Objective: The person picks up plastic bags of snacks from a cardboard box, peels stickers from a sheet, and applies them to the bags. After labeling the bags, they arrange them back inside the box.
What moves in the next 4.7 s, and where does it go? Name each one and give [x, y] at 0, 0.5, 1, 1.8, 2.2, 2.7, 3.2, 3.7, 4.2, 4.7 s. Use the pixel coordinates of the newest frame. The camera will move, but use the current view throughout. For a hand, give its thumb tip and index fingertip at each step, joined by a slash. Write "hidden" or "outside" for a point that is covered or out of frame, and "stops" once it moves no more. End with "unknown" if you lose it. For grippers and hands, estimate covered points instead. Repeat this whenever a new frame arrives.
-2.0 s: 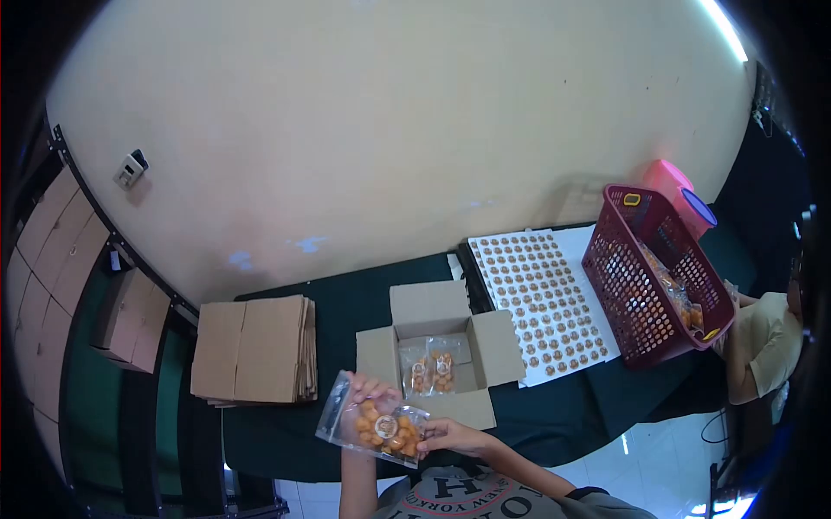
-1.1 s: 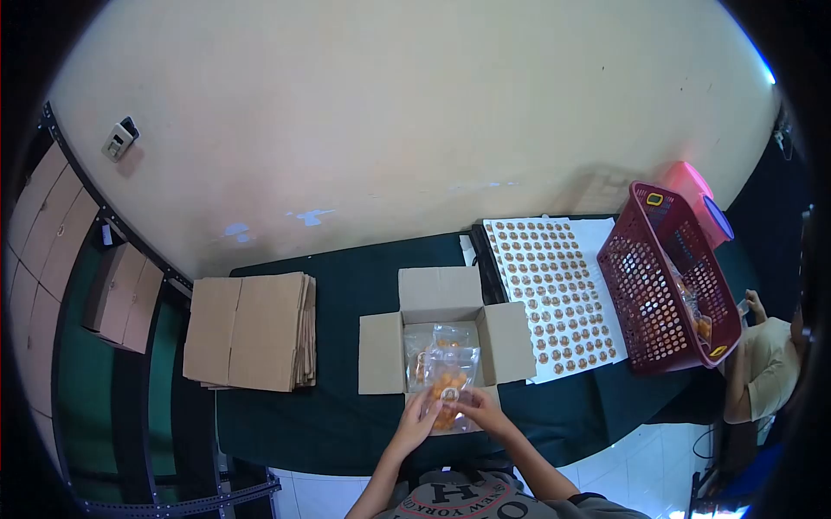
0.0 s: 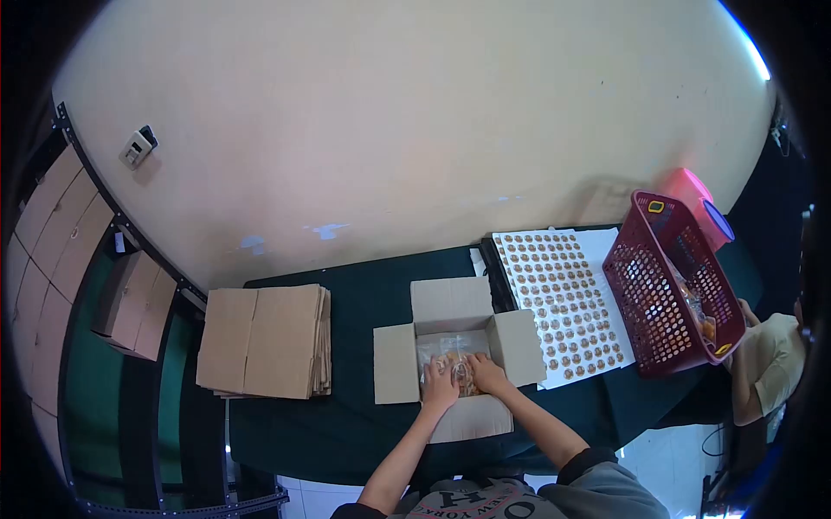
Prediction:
clear bag of orange snacks: hidden hidden hidden hidden hidden hidden hidden [678, 336] [677, 339] [732, 286]
left hand: [456, 378]/[448, 363] [460, 383]/[454, 363] [461, 380]/[453, 361] [463, 423]/[461, 412] [462, 416]/[460, 405] [572, 390]/[573, 383] [613, 406]/[612, 401] [595, 403]/[593, 399] [606, 400]/[603, 396] [604, 396]/[601, 393]
right hand: [472, 369]/[470, 357] [471, 369]/[468, 355] [470, 389]/[472, 379] [490, 419]/[490, 409] [496, 412]/[496, 404] [643, 366]/[640, 369] [731, 309]/[728, 309] [679, 317]/[678, 313] [678, 339]/[673, 330] [734, 292]/[730, 294]

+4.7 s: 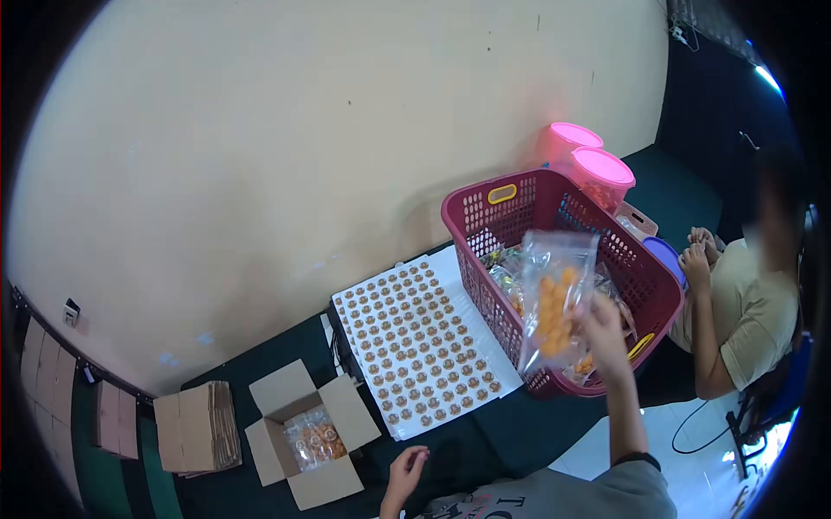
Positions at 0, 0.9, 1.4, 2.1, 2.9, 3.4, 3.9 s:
clear bag of orange snacks: [556, 306] [419, 444] [317, 451] [294, 443] [270, 460] [263, 470] [275, 469]
left hand: [424, 455]/[426, 451] [418, 452]/[423, 446] [309, 462]/[316, 448] [291, 449]/[299, 440] [268, 465]/[276, 459] [261, 473]/[269, 467] [273, 475]/[278, 467]
right hand: [577, 306]/[572, 310] [429, 459]/[425, 449] [457, 424]/[460, 419] [425, 424]/[424, 421] stops

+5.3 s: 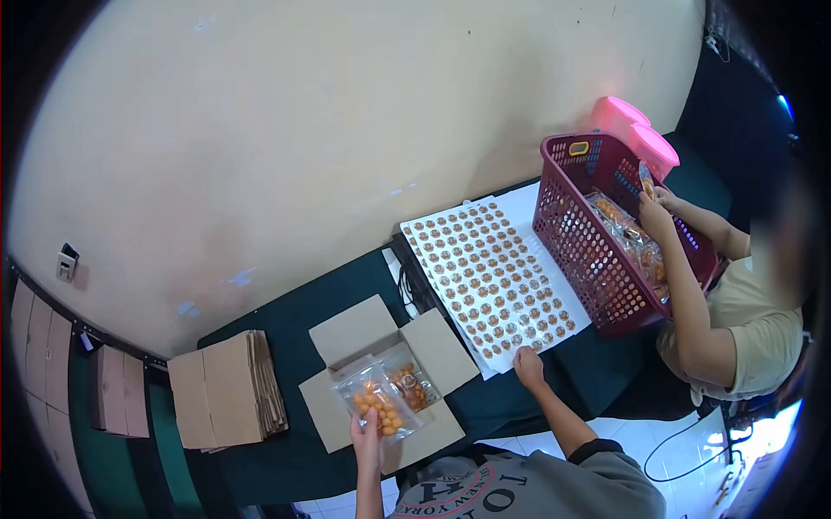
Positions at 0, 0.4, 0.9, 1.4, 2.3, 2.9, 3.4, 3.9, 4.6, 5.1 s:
clear bag of orange snacks: [377, 401] [416, 382] [415, 381] [397, 357] [377, 341] [375, 343] [379, 342] [375, 346] [382, 359] [381, 371]
round sticker: [522, 349] [514, 353] [486, 345] [442, 359] [411, 355] [408, 356] [412, 358] [409, 357] [414, 364] [410, 369]
left hand: [369, 411]/[369, 404] [411, 388]/[410, 380] [413, 390]/[412, 380] [399, 371]/[395, 361] [379, 358]/[375, 349] [379, 358]/[374, 347] [368, 356]/[377, 352] [373, 359]/[374, 352] [382, 372]/[380, 363] [377, 384]/[376, 370]
right hand: [516, 357]/[518, 356] [528, 345]/[527, 345] [494, 343]/[490, 337] [431, 361]/[424, 354] [390, 354]/[394, 350] [392, 355]/[393, 352] [390, 353]/[392, 354] [388, 355]/[392, 353] [396, 367]/[410, 339] [388, 383]/[387, 356]

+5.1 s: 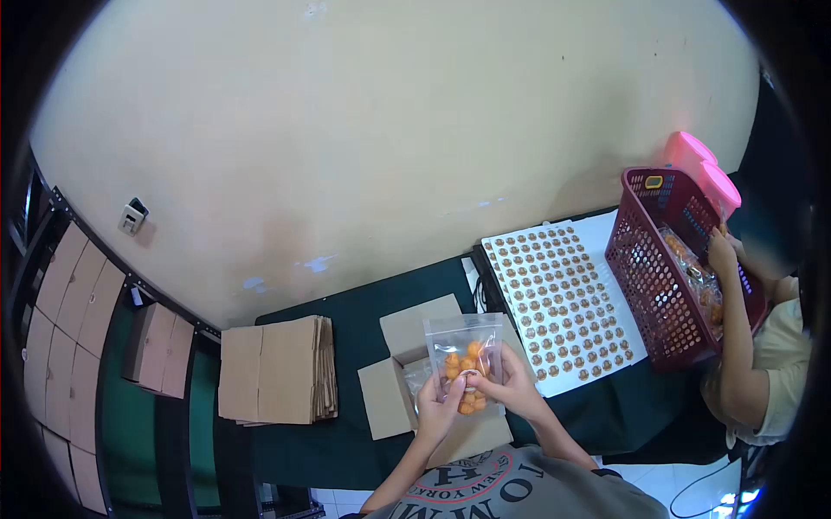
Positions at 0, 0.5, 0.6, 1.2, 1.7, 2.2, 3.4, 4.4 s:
clear bag of orange snacks: [466, 367] [465, 373] [463, 372] [477, 374] [461, 375] [465, 378] [445, 391] [394, 403]
round sticker: [470, 378] [466, 383] [465, 382] [476, 386] [464, 387] [468, 389] [445, 402] hidden
left hand: [459, 379]/[458, 366] [458, 390]/[459, 377] [457, 389]/[458, 374] [476, 398]/[470, 378] [454, 383]/[454, 371] [458, 389]/[457, 377] [408, 361]/[420, 364] [365, 375]/[371, 381]
right hand: [473, 378]/[476, 353] [472, 386]/[470, 363] [475, 379]/[471, 362] [478, 374]/[484, 367] [468, 379]/[470, 368] [476, 384]/[474, 371] [472, 402]/[465, 383] [418, 413]/[431, 408]

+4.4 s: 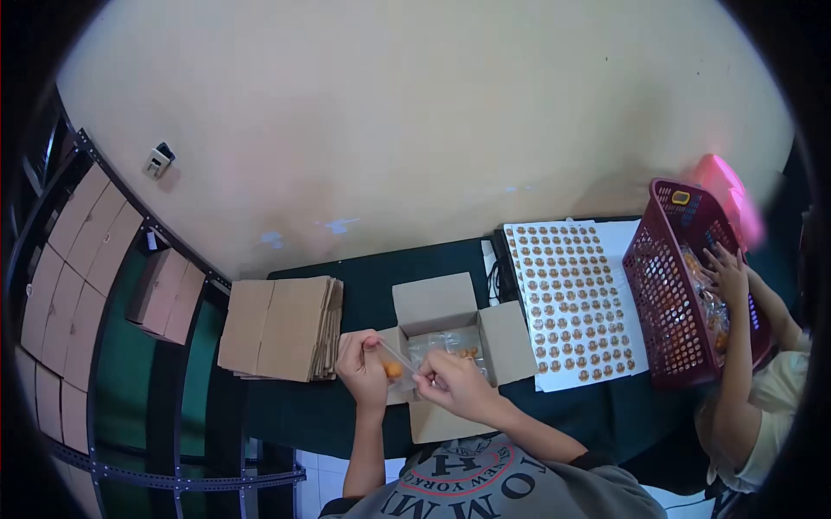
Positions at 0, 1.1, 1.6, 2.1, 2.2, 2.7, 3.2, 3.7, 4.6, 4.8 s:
clear bag of orange snacks: [396, 366] [445, 373] [431, 367] [405, 373] [408, 373] [433, 360] [430, 359] [444, 363] [438, 361] [429, 364]
left hand: [372, 334]/[377, 341] [444, 370]/[448, 365] [423, 359]/[423, 364] [379, 348]/[387, 360] [379, 349]/[389, 359] [437, 380]/[421, 358] [418, 366]/[431, 370] [442, 384]/[447, 402] [418, 397]/[395, 379] [415, 397]/[398, 378]
right hand: [418, 379]/[433, 376] [458, 372]/[465, 361] [435, 382]/[452, 378] [426, 394]/[439, 390] [429, 395]/[439, 391] [444, 372]/[443, 370] [451, 376]/[455, 374] [463, 379]/[463, 390] [440, 367]/[449, 353] [433, 371]/[441, 354]

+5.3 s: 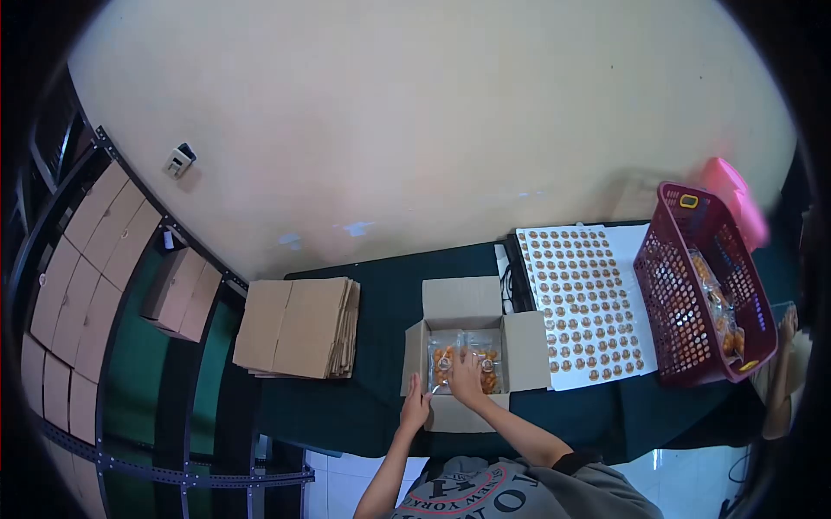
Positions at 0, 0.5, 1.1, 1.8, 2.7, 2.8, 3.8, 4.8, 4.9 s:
clear bag of orange snacks: hidden hidden hidden hidden [720, 265] [720, 265] [757, 222] [611, 374] [616, 371]
left hand: [430, 394]/[415, 374] [434, 396]/[426, 372] [460, 385]/[460, 369] [460, 385]/[462, 379] [595, 404]/[600, 400] [599, 411]/[605, 407] [570, 406]/[571, 401] [603, 394]/[597, 388] [604, 380]/[592, 368]
right hand: [450, 373]/[456, 353] [466, 392]/[472, 380] [501, 428]/[504, 423] [491, 409]/[487, 406] [724, 292]/[724, 294] [708, 279]/[707, 278] [760, 231]/[765, 222] [615, 408]/[608, 406] [615, 401]/[613, 402]

